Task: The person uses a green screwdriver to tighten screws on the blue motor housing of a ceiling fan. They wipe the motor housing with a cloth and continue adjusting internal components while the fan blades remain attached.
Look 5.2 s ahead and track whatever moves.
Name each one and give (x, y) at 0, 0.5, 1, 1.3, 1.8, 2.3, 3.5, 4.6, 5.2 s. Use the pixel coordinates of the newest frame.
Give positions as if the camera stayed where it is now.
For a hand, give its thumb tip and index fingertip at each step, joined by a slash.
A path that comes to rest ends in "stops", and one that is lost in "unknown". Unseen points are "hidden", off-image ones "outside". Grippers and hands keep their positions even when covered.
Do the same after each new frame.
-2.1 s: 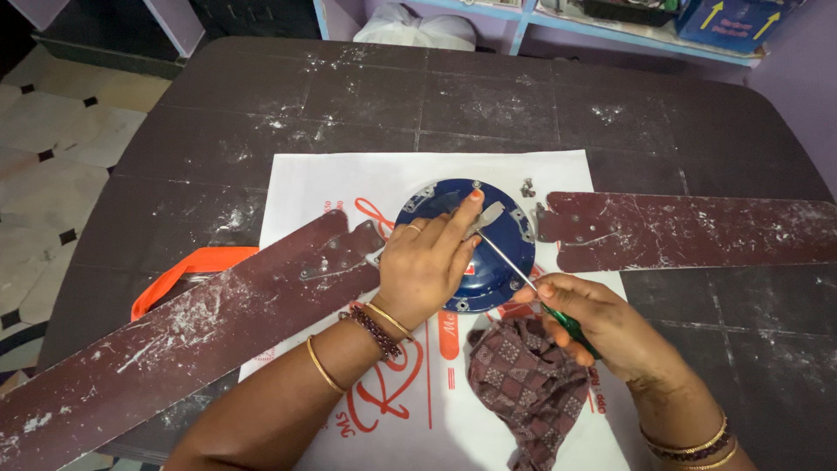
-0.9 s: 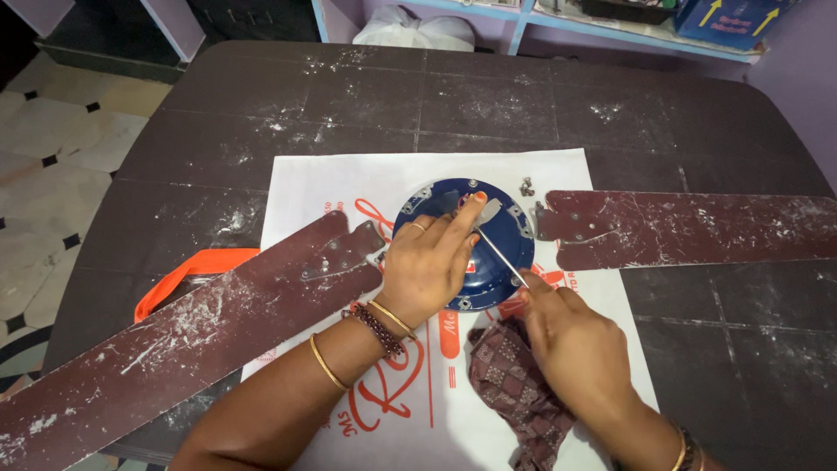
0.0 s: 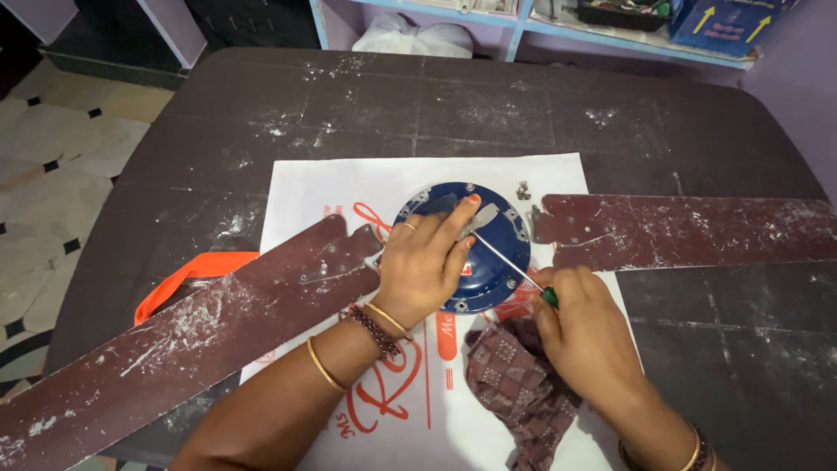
left hand: (468, 239)/(473, 196) (469, 241)/(473, 196) (470, 239)/(471, 197) (469, 239)/(468, 196) (470, 239)/(470, 195) (466, 267)/(463, 252) (513, 306)/(491, 305) (477, 239)/(476, 196) (477, 238)/(476, 196)
right hand: (538, 303)/(541, 280) (550, 291)/(553, 285) (542, 294)/(547, 288) (533, 300)/(540, 289) (529, 317)/(536, 287) (534, 306)/(541, 294) (556, 329)/(569, 294) (543, 311)/(552, 299) (539, 314)/(549, 299)

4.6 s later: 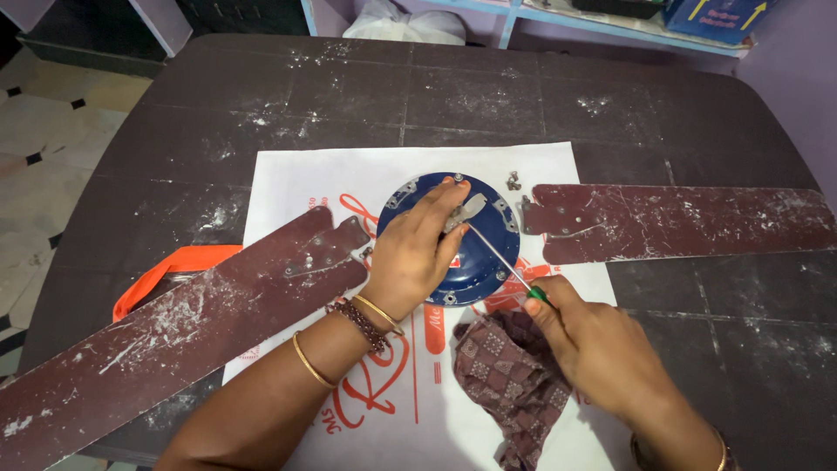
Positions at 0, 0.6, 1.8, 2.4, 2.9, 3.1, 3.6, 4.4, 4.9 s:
right hand: (531, 301)/(541, 289) (527, 304)/(537, 290) (528, 303)/(535, 283) (529, 303)/(535, 286) (524, 296)/(534, 284) (513, 299)/(521, 291) (519, 287)/(519, 278) (504, 300)/(508, 277) (529, 305)/(530, 272)

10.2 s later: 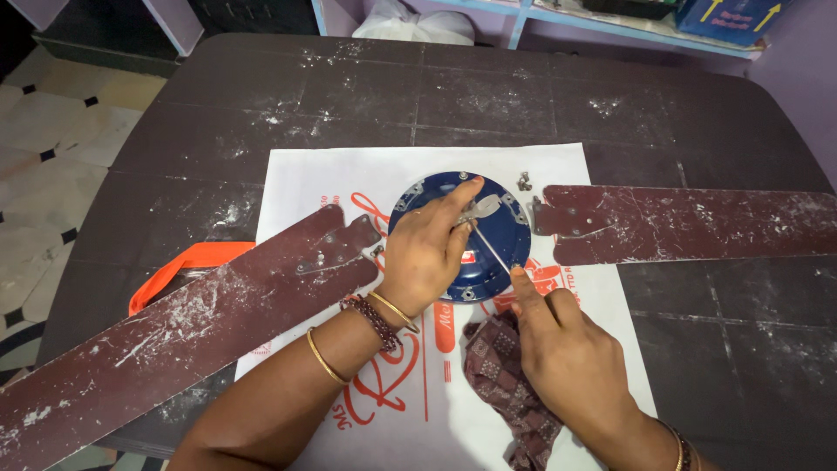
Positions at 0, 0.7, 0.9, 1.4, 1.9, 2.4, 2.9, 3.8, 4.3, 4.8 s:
green-handled screwdriver: (513, 275) (512, 274) (510, 275) (522, 285) (525, 286) (517, 283) (533, 293) (540, 260) stops
left hand: (468, 223)/(477, 180) (468, 224)/(476, 180) (466, 224)/(476, 181) (461, 225)/(473, 181) (468, 226)/(478, 182) (459, 230)/(465, 183) (463, 234)/(457, 179) (457, 232)/(458, 204) (463, 195)/(459, 205) (467, 191)/(472, 198)
right hand: (516, 314)/(518, 271) (519, 314)/(518, 272) (515, 311)/(515, 270) (519, 304)/(517, 268) (518, 303)/(517, 272) (506, 292)/(512, 275) (537, 311)/(539, 282) (541, 273)/(543, 259) (534, 273)/(533, 259) (534, 273)/(535, 257)

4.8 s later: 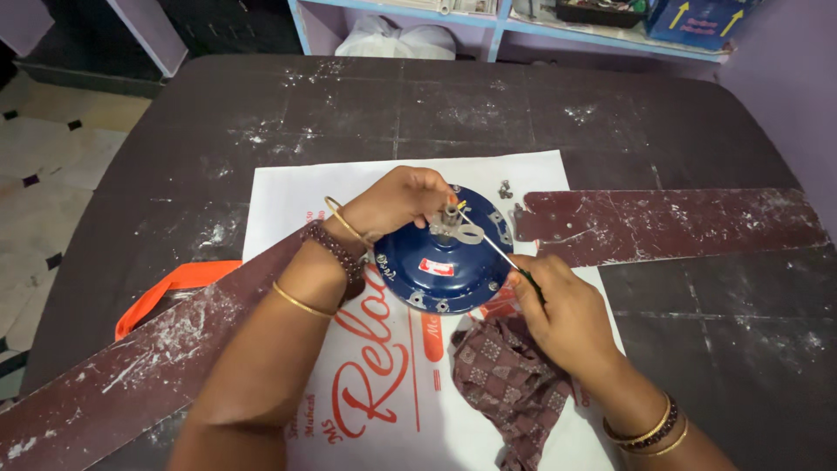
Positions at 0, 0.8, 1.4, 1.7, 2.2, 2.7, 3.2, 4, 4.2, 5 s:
green-handled screwdriver: (514, 266) (514, 264) (515, 266) (515, 266) (528, 276) (511, 278) stops
left hand: (447, 200)/(452, 206) (449, 196)/(458, 200) (431, 214)/(450, 202) (433, 216)/(453, 205) (441, 207)/(451, 191) (441, 204)/(445, 193) (436, 217)/(446, 190) (433, 214)/(459, 196) (439, 216)/(453, 204) (429, 219)/(425, 223)
right hand: (513, 276)/(514, 262) (510, 274)/(512, 257) (510, 274)/(512, 255) (510, 275)/(510, 253) (539, 297)/(545, 283) (519, 299)/(520, 274) (519, 300)/(521, 289) stops

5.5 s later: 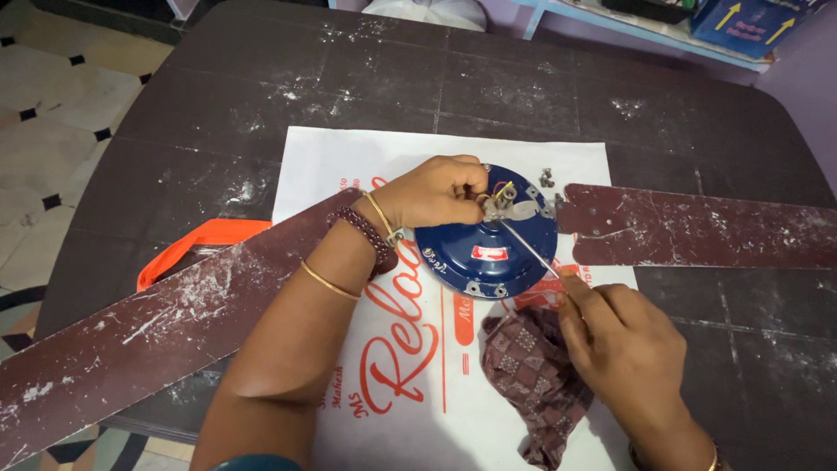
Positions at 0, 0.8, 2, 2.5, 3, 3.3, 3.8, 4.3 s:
green-handled screwdriver: (556, 273) (550, 272) (566, 252) (575, 264) (572, 262) (570, 263) stops
blue ceiling fan motor housing: (487, 232) (490, 231) (505, 230) stops
left hand: (480, 217)/(470, 203) (488, 221)/(467, 207) (509, 245)/(534, 192) (507, 233)/(538, 191) (507, 230)/(533, 194) (504, 228)/(529, 193) stops
right hand: (564, 300)/(567, 280) (561, 300)/(562, 277) (576, 276)/(577, 252) (586, 285)/(587, 267) (582, 283)/(586, 265) (578, 288)/(581, 263) (574, 292)/(579, 266) (576, 294)/(578, 271)

